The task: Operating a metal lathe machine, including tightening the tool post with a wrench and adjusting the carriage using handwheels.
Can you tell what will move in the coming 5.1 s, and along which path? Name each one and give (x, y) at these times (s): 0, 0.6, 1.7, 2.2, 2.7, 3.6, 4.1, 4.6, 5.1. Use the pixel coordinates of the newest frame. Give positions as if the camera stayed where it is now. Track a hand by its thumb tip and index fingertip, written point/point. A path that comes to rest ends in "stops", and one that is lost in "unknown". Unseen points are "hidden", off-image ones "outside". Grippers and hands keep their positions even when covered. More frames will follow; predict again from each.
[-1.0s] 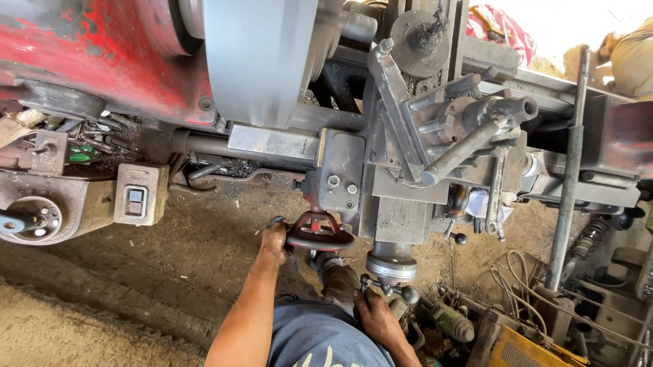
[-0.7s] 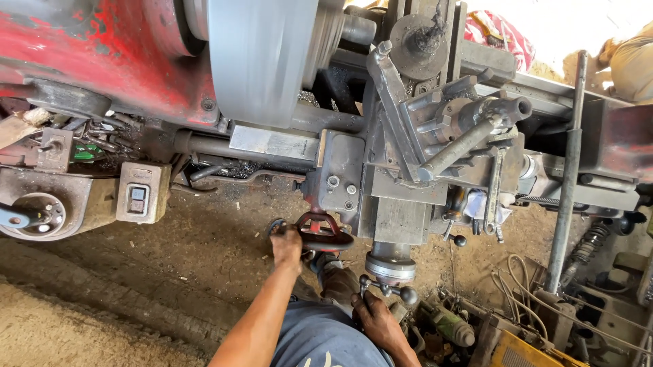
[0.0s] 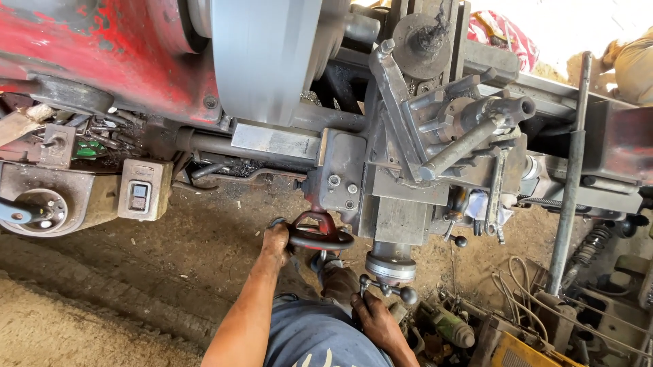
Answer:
left hand: (287, 229)/(291, 231) (288, 227)/(289, 228) (292, 239)/(287, 255) (286, 221)/(273, 225) (313, 237)/(275, 230) stops
right hand: (353, 296)/(359, 312) (353, 297)/(360, 312) (352, 297)/(354, 306) (353, 296)/(357, 309) (370, 287)/(351, 284) (401, 302)/(397, 304) (376, 303)/(372, 307) (401, 304)/(394, 306) (369, 293)/(351, 296)

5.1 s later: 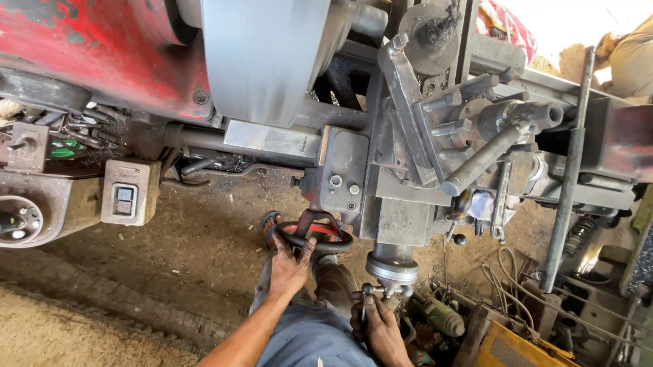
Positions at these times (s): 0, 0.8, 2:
left hand: (312, 239)/(269, 231) (318, 241)/(269, 231) (297, 230)/(278, 240)
right hand: (369, 296)/(351, 298) (382, 308)/(364, 306) (383, 307)/(367, 310)

